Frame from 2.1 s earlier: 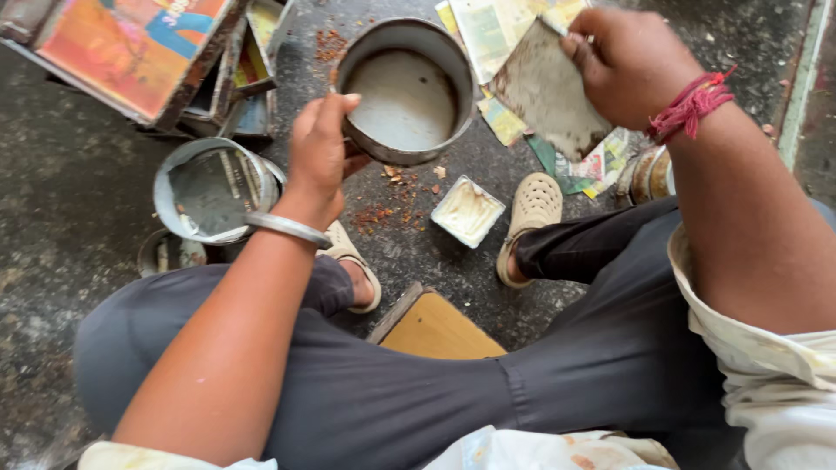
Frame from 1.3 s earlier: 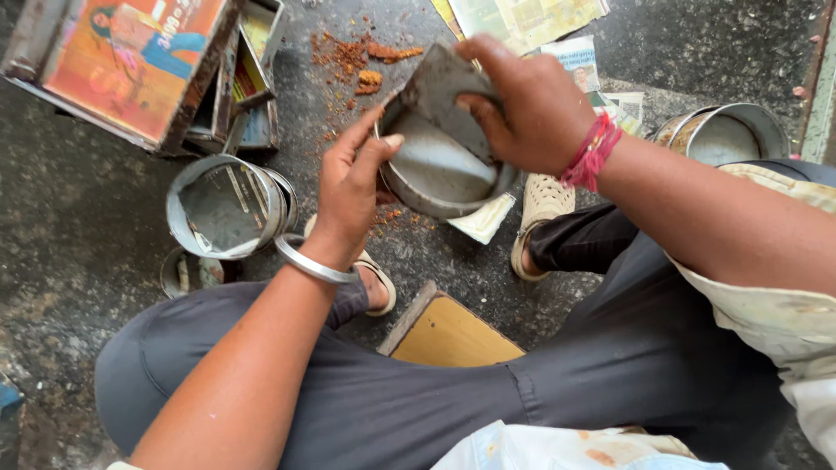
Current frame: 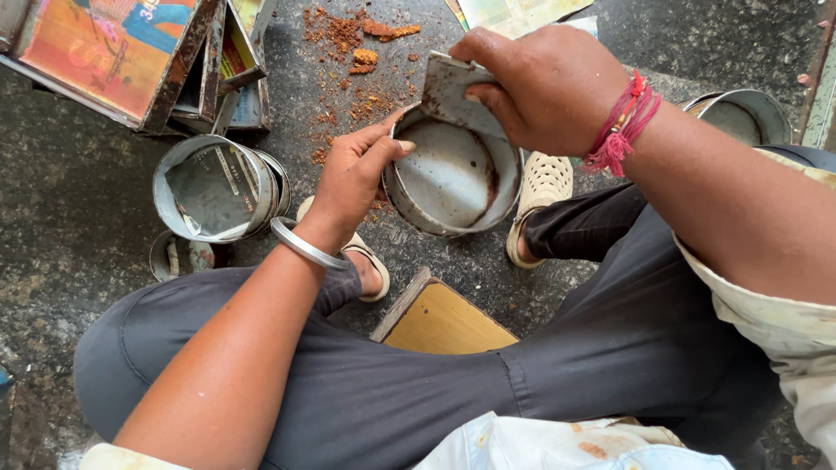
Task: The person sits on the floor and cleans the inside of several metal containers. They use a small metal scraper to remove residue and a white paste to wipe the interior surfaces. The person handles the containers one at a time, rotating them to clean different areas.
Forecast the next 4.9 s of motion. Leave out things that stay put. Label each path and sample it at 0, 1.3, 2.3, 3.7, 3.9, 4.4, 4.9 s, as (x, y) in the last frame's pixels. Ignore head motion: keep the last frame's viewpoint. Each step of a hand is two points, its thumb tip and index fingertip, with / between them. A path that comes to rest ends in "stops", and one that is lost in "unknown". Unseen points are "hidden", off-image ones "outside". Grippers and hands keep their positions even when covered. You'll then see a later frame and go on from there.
round metal tin: (452, 170) (379, 107) (376, 154) (370, 150) (371, 143) (385, 151) (377, 136)
flat metal scraper: (462, 97) (504, 62) (428, 133) (419, 139) (426, 124) (419, 118) (415, 106)
left hand: (401, 146)/(414, 117) (357, 145)/(312, 50) (368, 141)/(364, 114) (364, 129)/(358, 104) (364, 126)/(353, 100) (381, 133)/(365, 105) (348, 119)/(351, 92)
right hand: (472, 98)/(458, 60) (503, 29)/(506, 24) (432, 112)/(425, 72) (410, 133)/(415, 103) (411, 110)/(414, 77) (416, 118)/(400, 87) (424, 109)/(416, 93)

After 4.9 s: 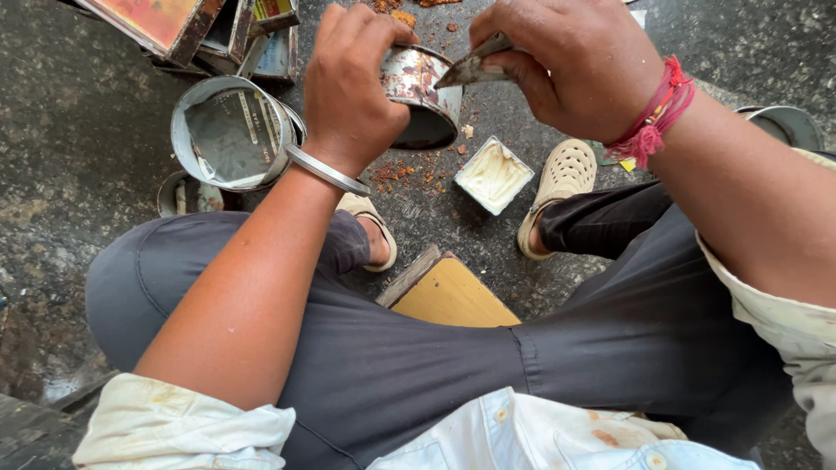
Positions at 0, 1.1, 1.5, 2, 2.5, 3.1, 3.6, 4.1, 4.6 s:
round metal tin: (421, 97) (389, 62) (356, 47) (366, 29) (407, 48) (439, 59) (438, 58) (443, 85) (436, 73)
flat metal scraper: (473, 65) (474, 80) (469, 53) (518, 38) (510, 48) (443, 57) (438, 61) (428, 77) (418, 66)
left hand: (393, 75)/(402, 46) (354, 36)/outside outside (292, 16)/(327, 0) (367, 30)/(362, 39) (438, 82)/(402, 49) (420, 77)/(403, 50) (374, 55)/(422, 46) (359, 42)/(415, 28)
right hand: (482, 70)/(477, 51) (509, 71)/(484, 73) (506, 37)/(488, 35) (533, 9)/outside (517, 25)/outside (460, 27)/(491, 2) (451, 25)/outside (431, 83)/(445, 42) (417, 72)/(438, 31)

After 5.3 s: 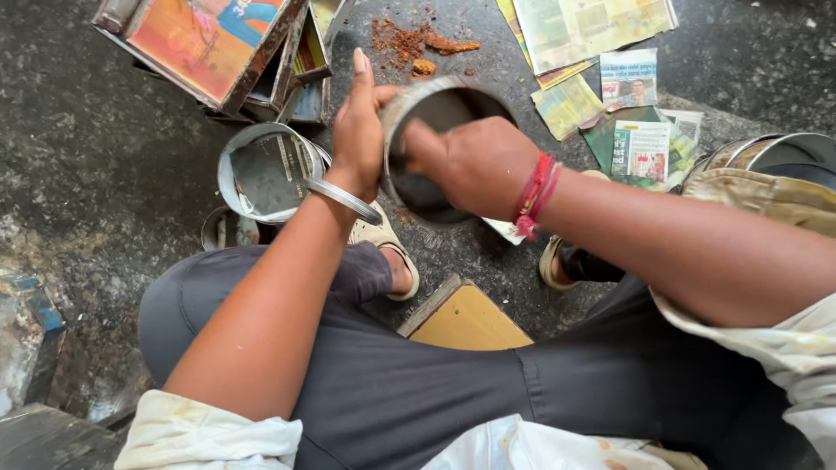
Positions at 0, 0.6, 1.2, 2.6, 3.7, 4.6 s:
round metal tin: (444, 144) (444, 139) (432, 118) (444, 103) (396, 59) (346, 27)
flat metal scraper: (415, 154) (420, 136) (464, 86) (431, 90) (519, 6) (470, 66)
left hand: (349, 45)/(412, 81) (364, 60)/(414, 105) (375, 67)/(414, 67) (413, 75)/(416, 95) (388, 116)/(369, 36) (361, 72)/outside
right hand: (408, 148)/(422, 118) (412, 132)/(427, 106) (456, 63)/(468, 22) (446, 114)/(440, 92) outside (483, 53)/(480, 35)

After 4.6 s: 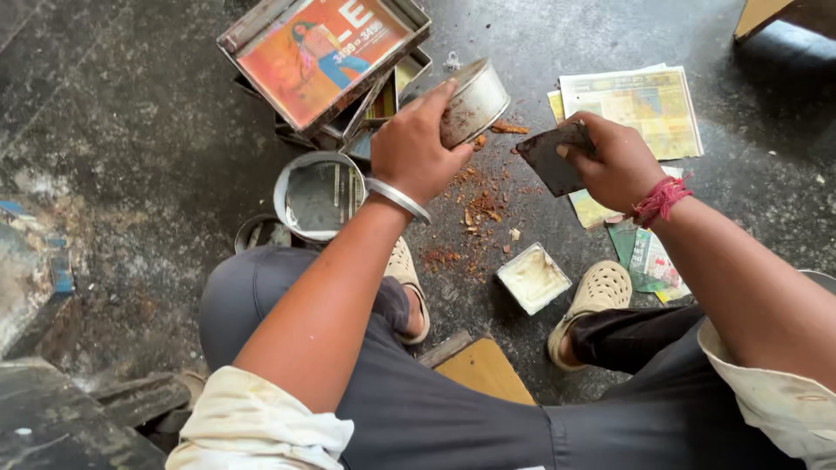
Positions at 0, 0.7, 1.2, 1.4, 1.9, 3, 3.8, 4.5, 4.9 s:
round metal tin: (470, 102) (467, 112) (468, 128) (470, 139) (474, 169) (567, 188) (542, 205) (556, 201) (562, 204)
flat metal scraper: (554, 158) (549, 189) (570, 222) (578, 232) (569, 241) (649, 289) (633, 285) stops
left hand: (469, 139)/(452, 76) (467, 144)/(447, 87) (465, 157)/(445, 110) (466, 159)/(442, 129) (471, 173)/(442, 153) (563, 186)/(546, 147) (543, 197)/(522, 156) (556, 198)/(532, 156) (567, 199)/(541, 152)
right hand: (569, 151)/(568, 136) (545, 189)/(531, 179) (577, 222)/(568, 214) (574, 229)/(569, 227) (573, 232)/(562, 231) (648, 278)/(632, 263) (632, 277)/(616, 264) (638, 270)/(624, 264) (638, 273)/(625, 264)

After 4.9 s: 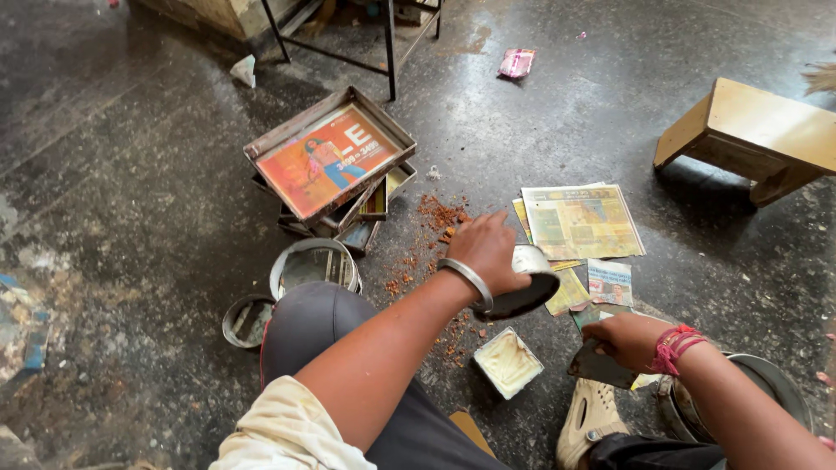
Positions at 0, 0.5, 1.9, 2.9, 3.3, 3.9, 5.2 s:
round metal tin: (525, 282) (531, 229) (564, 205) (582, 209) (583, 210) (583, 213) (610, 258)
left hand: (529, 278)/(506, 241) (536, 212)/(496, 190) (568, 205)/(523, 189) (587, 212)/(535, 185) (588, 214)/(538, 187) (586, 211)/(538, 187) (609, 254)/(575, 216)
right hand: (599, 350)/(587, 343) (591, 349)/(584, 341) (486, 392)/(500, 353) (511, 402)/(513, 371) (508, 402)/(512, 371) (507, 405)/(515, 372) (516, 394)/(512, 374)

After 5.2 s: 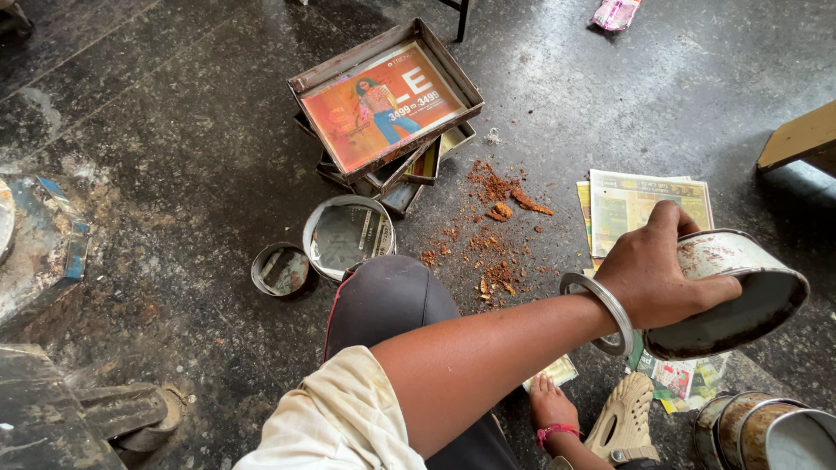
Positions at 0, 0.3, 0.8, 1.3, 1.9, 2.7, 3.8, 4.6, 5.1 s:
round metal tin: (729, 292) (726, 296) (731, 298) (724, 303) (735, 289) (714, 293) (689, 253) (654, 189) (614, 262)
left hand: (733, 289)/(686, 230) (730, 290)/(687, 232) (739, 293)/(692, 234) (730, 298)/(685, 239) (750, 287)/(697, 225) (728, 294)/(677, 232) (694, 245)/(625, 204) (672, 195)/(598, 167) (616, 251)/(562, 212)
right hand: (541, 394)/(539, 371) (543, 388)/(543, 376) (538, 384)/(539, 382) (528, 373)/(527, 376) (520, 367)/(523, 340) (539, 376)/(532, 352) (545, 370)/(542, 367) (750, 253)/(742, 259) (823, 286)/(756, 283)

